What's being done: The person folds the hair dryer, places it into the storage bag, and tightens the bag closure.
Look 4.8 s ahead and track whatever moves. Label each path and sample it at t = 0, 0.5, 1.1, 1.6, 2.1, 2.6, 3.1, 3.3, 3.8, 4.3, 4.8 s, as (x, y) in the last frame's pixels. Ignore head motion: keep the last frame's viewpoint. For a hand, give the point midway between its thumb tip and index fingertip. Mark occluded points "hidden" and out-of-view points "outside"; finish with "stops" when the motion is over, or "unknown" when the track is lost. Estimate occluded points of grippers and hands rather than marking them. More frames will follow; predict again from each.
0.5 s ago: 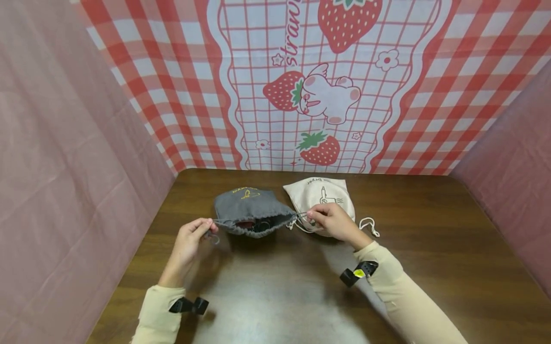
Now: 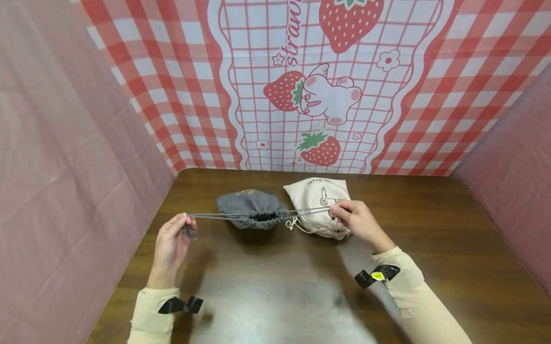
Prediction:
gray drawstring storage bag: (252, 209) (255, 215) (255, 212) (257, 217) (262, 216) (263, 211) (261, 210) (260, 210) (255, 221) (257, 221) (255, 214)
left hand: (193, 218) (204, 215) (203, 207) (205, 214) (213, 214) (215, 213) (208, 218) (204, 223) (208, 238) (223, 232) (217, 224)
right hand: (335, 212) (335, 215) (336, 205) (339, 208) (343, 218) (330, 222) (318, 223) (315, 224) (312, 226) (319, 218) (320, 218)

